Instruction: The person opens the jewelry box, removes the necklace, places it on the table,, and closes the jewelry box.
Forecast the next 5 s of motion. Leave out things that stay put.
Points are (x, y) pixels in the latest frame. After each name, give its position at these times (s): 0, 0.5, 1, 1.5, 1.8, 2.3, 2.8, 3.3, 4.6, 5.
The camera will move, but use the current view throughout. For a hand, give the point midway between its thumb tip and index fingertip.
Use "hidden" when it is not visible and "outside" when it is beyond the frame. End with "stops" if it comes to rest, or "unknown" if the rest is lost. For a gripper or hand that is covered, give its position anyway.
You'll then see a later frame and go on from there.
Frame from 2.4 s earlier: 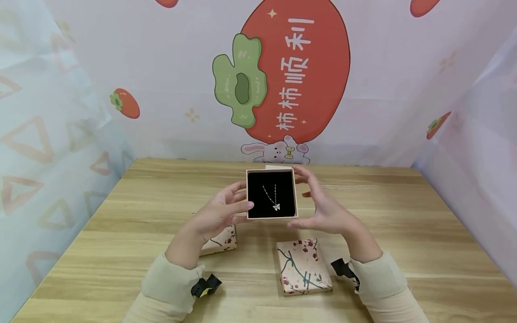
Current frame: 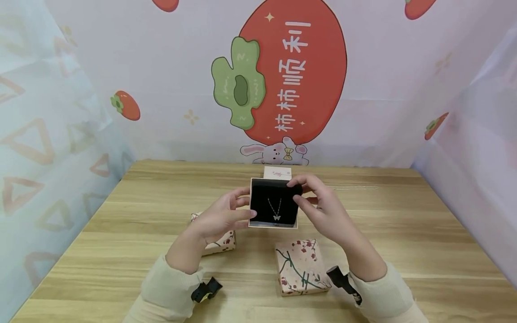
jewelry box base with white interior: (273, 205) (273, 216) (270, 216) (255, 226) (248, 237) (250, 253) (253, 261) (260, 262) stops
black foam insert: (275, 202) (280, 193) (291, 184) (301, 178) (308, 176) (304, 180) (300, 184) (299, 185) (294, 191) (290, 193)
butterfly pendant necklace: (275, 211) (281, 202) (291, 191) (300, 187) (307, 184) (303, 186) (299, 190) (299, 192) (294, 197) (290, 200)
left hand: (252, 202) (253, 204) (252, 209) (235, 222) (229, 234) (231, 249) (232, 255) (239, 256) (254, 200) (265, 187)
right hand: (289, 193) (297, 184) (313, 173) (325, 165) (333, 161) (327, 164) (320, 168) (319, 169) (312, 175) (307, 177)

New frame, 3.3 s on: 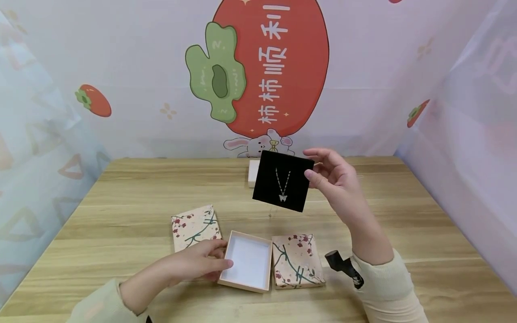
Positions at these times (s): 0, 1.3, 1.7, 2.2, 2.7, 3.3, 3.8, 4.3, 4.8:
black foam insert: (283, 181) (277, 187) (274, 189) (267, 193) (264, 188) (263, 186) (263, 183) (259, 179) (259, 179)
butterfly pendant necklace: (283, 188) (277, 193) (274, 197) (267, 200) (266, 195) (267, 191) (269, 185) (271, 174) (274, 170)
left hand: (225, 255) (237, 199) (247, 184) (250, 183) (247, 183) (249, 182) (250, 181) (244, 179) (242, 177)
right hand: (302, 163) (296, 169) (291, 172) (284, 174) (284, 181) (267, 202) (270, 198) (278, 185) (287, 173)

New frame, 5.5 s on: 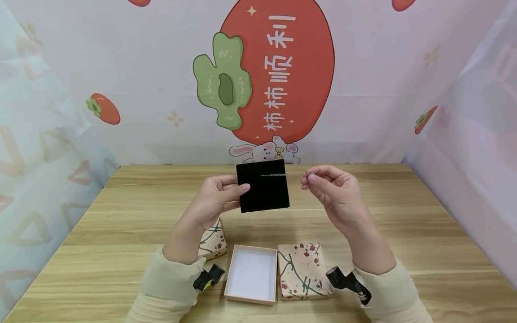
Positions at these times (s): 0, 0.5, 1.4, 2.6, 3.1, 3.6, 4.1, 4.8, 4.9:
black foam insert: (263, 186) (257, 183) (254, 181) (260, 189) (259, 198) (258, 201) (258, 202) stops
butterfly pendant necklace: (288, 175) (286, 174) (290, 170) (307, 171) (311, 175) (315, 176) (320, 176) (324, 173) (323, 173)
left hand: (245, 184) (240, 181) (236, 180) (243, 187) (241, 196) (241, 200) (242, 200) stops
right hand: (306, 176) (310, 175) (324, 171) (357, 159) (361, 157) (368, 156) (376, 154) (384, 151) (385, 151)

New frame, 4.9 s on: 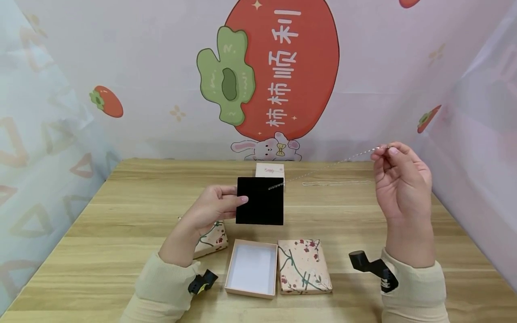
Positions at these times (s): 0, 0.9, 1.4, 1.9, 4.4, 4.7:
black foam insert: (260, 201) (254, 196) (248, 203) (243, 214) (242, 227) (241, 226)
butterfly pendant necklace: (326, 170) (354, 171) (323, 180) (329, 181) hidden (366, 230)
left hand: (244, 199) (237, 195) (232, 203) (227, 211) (228, 224) (227, 222)
right hand: (388, 148) (410, 149) (356, 151) (341, 153) unknown

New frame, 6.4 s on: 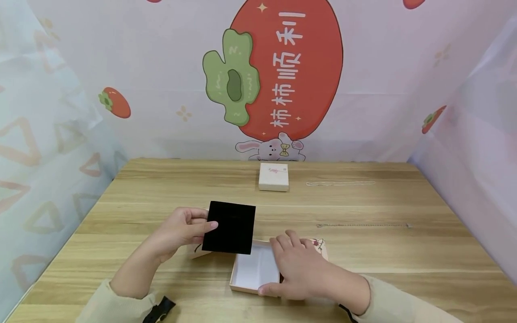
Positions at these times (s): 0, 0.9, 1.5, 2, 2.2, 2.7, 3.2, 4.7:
jewelry box base with white interior: (256, 267) (266, 242) (288, 199) (288, 196) (287, 195) (283, 198) (280, 201) (275, 192)
black foam insert: (229, 228) (236, 214) (258, 195) (262, 195) (261, 194) (265, 197) (266, 200) (272, 191)
left hand: (212, 223) (218, 211) (239, 193) (246, 192) (246, 191) (251, 197) (253, 200) (252, 188)
right hand: (261, 265) (270, 240) (290, 203) (285, 200) (283, 201) (280, 202) (277, 204) (284, 189)

